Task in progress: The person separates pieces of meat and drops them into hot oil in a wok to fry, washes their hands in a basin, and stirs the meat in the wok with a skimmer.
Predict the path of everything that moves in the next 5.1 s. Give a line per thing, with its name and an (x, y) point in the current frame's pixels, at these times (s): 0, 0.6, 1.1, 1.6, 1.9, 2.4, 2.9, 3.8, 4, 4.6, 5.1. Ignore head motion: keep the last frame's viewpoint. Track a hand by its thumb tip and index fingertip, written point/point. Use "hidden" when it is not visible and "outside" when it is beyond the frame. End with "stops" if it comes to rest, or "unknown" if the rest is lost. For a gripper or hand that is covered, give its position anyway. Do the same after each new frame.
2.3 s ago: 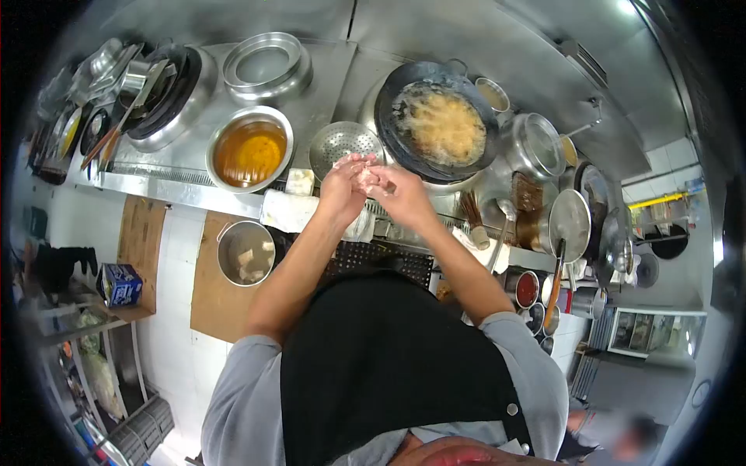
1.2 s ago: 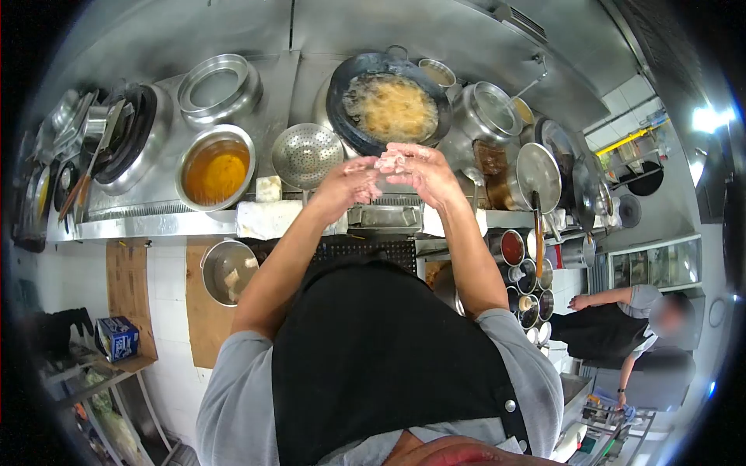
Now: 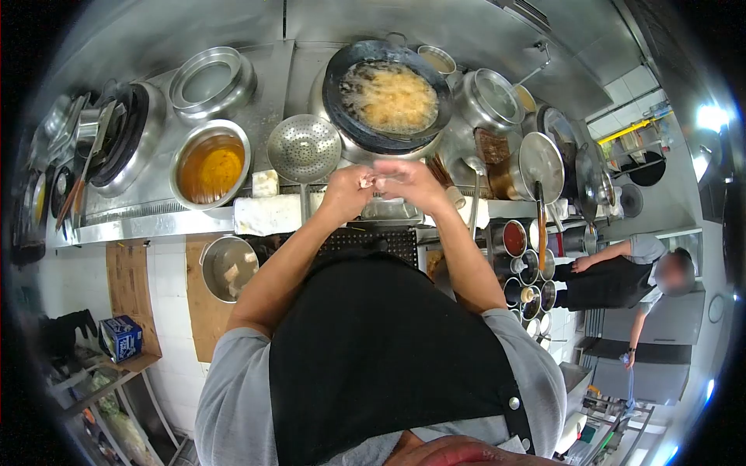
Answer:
handful of raw battered meat: (369, 181) (362, 163) (361, 157) (311, 176) (313, 154) (361, 170) (353, 175) (365, 155) (345, 160) (297, 174) (332, 161)
raw battered meat piece: hidden hidden hidden hidden hidden hidden (380, 163) (381, 148) (382, 124) (354, 79) hidden
left hand: (374, 179)/(376, 175) (363, 164)/(364, 162) (371, 155)/(366, 150) (306, 165)/(306, 165) (310, 141)/(321, 132) (361, 169)/(366, 145) (348, 164)/(353, 156) (373, 145)/(374, 144) (346, 144)/(347, 145) (296, 172)/(292, 162) (331, 159)/(337, 146)
right hand: (385, 173)/(380, 167) (398, 158)/(389, 151) (378, 146)/(374, 144) (369, 65)/(367, 60) (323, 159)/(318, 146) (360, 178)/(359, 165) (392, 160)/(385, 151) (378, 152)/(375, 140) (388, 122)/(381, 113) (351, 82)/(350, 76) (369, 158)/(368, 153)

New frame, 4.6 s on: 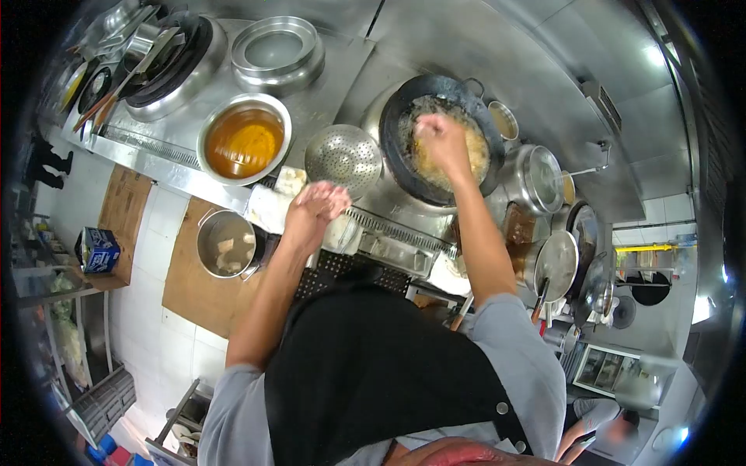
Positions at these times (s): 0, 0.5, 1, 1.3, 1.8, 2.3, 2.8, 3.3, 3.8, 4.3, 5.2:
handful of raw battered meat: (328, 199) (369, 205) (391, 212) (392, 198) (389, 203) (400, 223) (394, 221) (402, 228) (401, 226) (386, 228) (385, 221)
raw battered meat piece: hidden hidden hidden hidden hidden hidden (444, 240) (426, 246) (424, 239) (454, 236) (436, 190)
left hand: (328, 196)/(328, 185) (369, 204)/(380, 191) (394, 195)/(393, 189) (396, 192)/(396, 181) (393, 196)/(396, 187) (401, 219)/(406, 214) (401, 217)/(404, 214) (401, 216)/(406, 210) (400, 213)/(404, 207) (396, 213)/(399, 216) (404, 215)/(394, 215)
right hand: (419, 125)/(421, 118) (407, 218)/(407, 212) (404, 222)/(406, 214) (385, 215)/(379, 209) (394, 213)/(393, 213) (427, 216)/(424, 204) (448, 242)/(448, 225) (422, 249)/(420, 225) (426, 244)/(421, 215) (459, 230)/(451, 227) (440, 196)/(433, 187)

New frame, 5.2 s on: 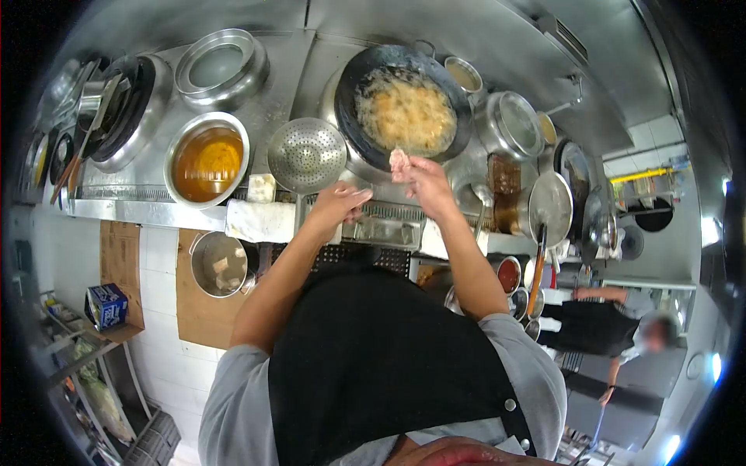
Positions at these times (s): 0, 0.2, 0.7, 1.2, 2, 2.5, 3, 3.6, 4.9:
handful of raw battered meat: (353, 204) (319, 209) (330, 201) (391, 221) (388, 200) (319, 211) (342, 199) (364, 237) (380, 219)
raw battered meat piece: (399, 161) (385, 125) hidden hidden hidden hidden hidden hidden hidden
left hand: (371, 193)/(361, 196) (322, 191)/(319, 190) (314, 171)/(346, 181) (360, 200)/(362, 198) (363, 194)/(360, 194) (324, 199)/(325, 201) (332, 188)/(341, 183) (363, 226)/(364, 218) (375, 222)/(375, 214)
right hand: (404, 166)/(395, 158) (387, 120)/(383, 118) (337, 202)/(328, 192) (409, 223)/(405, 212) (395, 204)/(390, 203) (423, 144)/(419, 140) (340, 206)/(341, 192) (374, 234)/(374, 225) (385, 207)/(380, 208)

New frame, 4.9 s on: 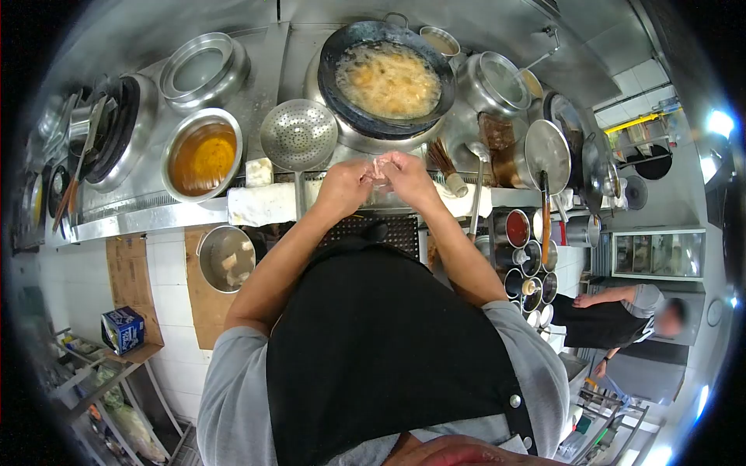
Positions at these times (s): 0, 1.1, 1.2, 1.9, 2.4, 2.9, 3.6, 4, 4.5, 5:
handful of raw battered meat: (377, 172) (388, 142) (385, 140) (356, 189) (414, 127) (406, 42) hidden hidden hidden hidden
left hand: (372, 175)/(372, 168) (336, 160)/(338, 162) (339, 157)/(340, 159) (341, 185)/(339, 190) (235, 186)/(247, 199) (256, 176)/(283, 173) (354, 148)/(330, 120) (224, 232)/(205, 220) (237, 385)/(227, 380) (125, 359)/(126, 359)
right hand: (380, 160)/(375, 162) (397, 128)/(384, 134) (395, 123)/(383, 128) (362, 182)/(363, 187) (419, 114)/(415, 110) (404, 45)/(400, 39) (358, 130)/(356, 128) (392, 40)/(391, 33) (237, 175)/(240, 167) (144, 198)/(152, 186)

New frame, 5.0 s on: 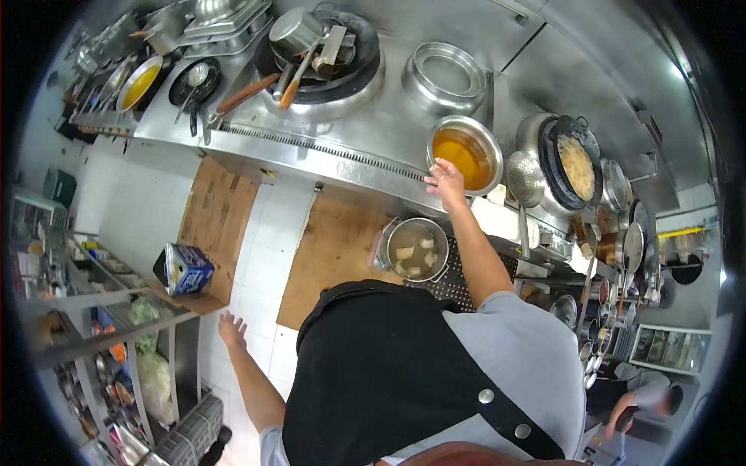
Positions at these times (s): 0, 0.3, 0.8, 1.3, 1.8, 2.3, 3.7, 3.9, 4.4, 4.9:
left hand: (229, 311)/(223, 311) (243, 241)/(239, 236) (349, 95)/(346, 98) (437, 62)/(444, 70) (445, 79)/(447, 87) (445, 72)/(449, 79) (446, 55)/(458, 60) (445, 60)/(449, 64) (446, 83)/(450, 86) (454, 90)/(456, 95)
right hand: (435, 163)/(438, 156) (437, 130)/(442, 125) (451, 76)/(457, 67) (446, 54)/(445, 55) (440, 65)/(439, 74) (426, 85)/(436, 88) (454, 58)/(450, 61) (442, 68)/(436, 71) (437, 53)/(439, 56) (437, 89)/(437, 92)

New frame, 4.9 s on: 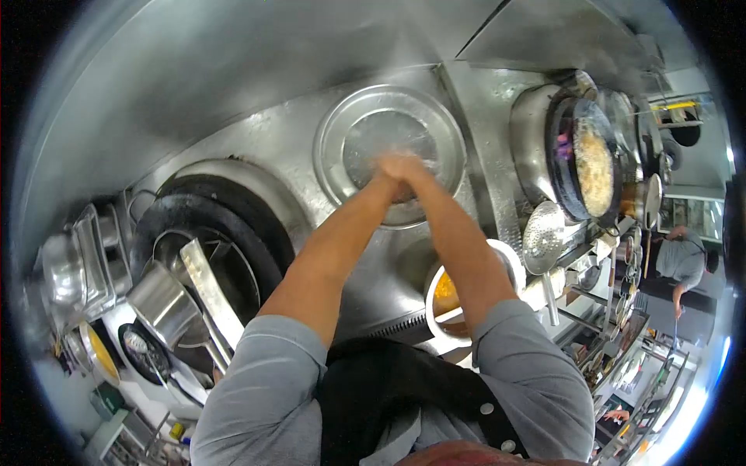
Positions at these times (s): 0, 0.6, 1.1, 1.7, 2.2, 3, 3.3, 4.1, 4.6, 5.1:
left hand: (406, 150)/(411, 151) (380, 143)/(387, 145) (395, 132)/(398, 141) (385, 132)/(394, 139) (356, 159)/(380, 147) (336, 362)/(337, 356) (309, 341)/(324, 313) (385, 389)/(376, 386) (469, 398)/(466, 395) (572, 349)/(565, 346)
right hand: (379, 159)/(379, 156) (366, 177)/(355, 177) (391, 134)/(379, 134) (375, 141)/(379, 133) (402, 205)/(397, 156) (275, 328)/(284, 316) (286, 378)/(295, 338) (470, 441)/(470, 433) (484, 425)/(481, 424) (535, 397)/(533, 398)

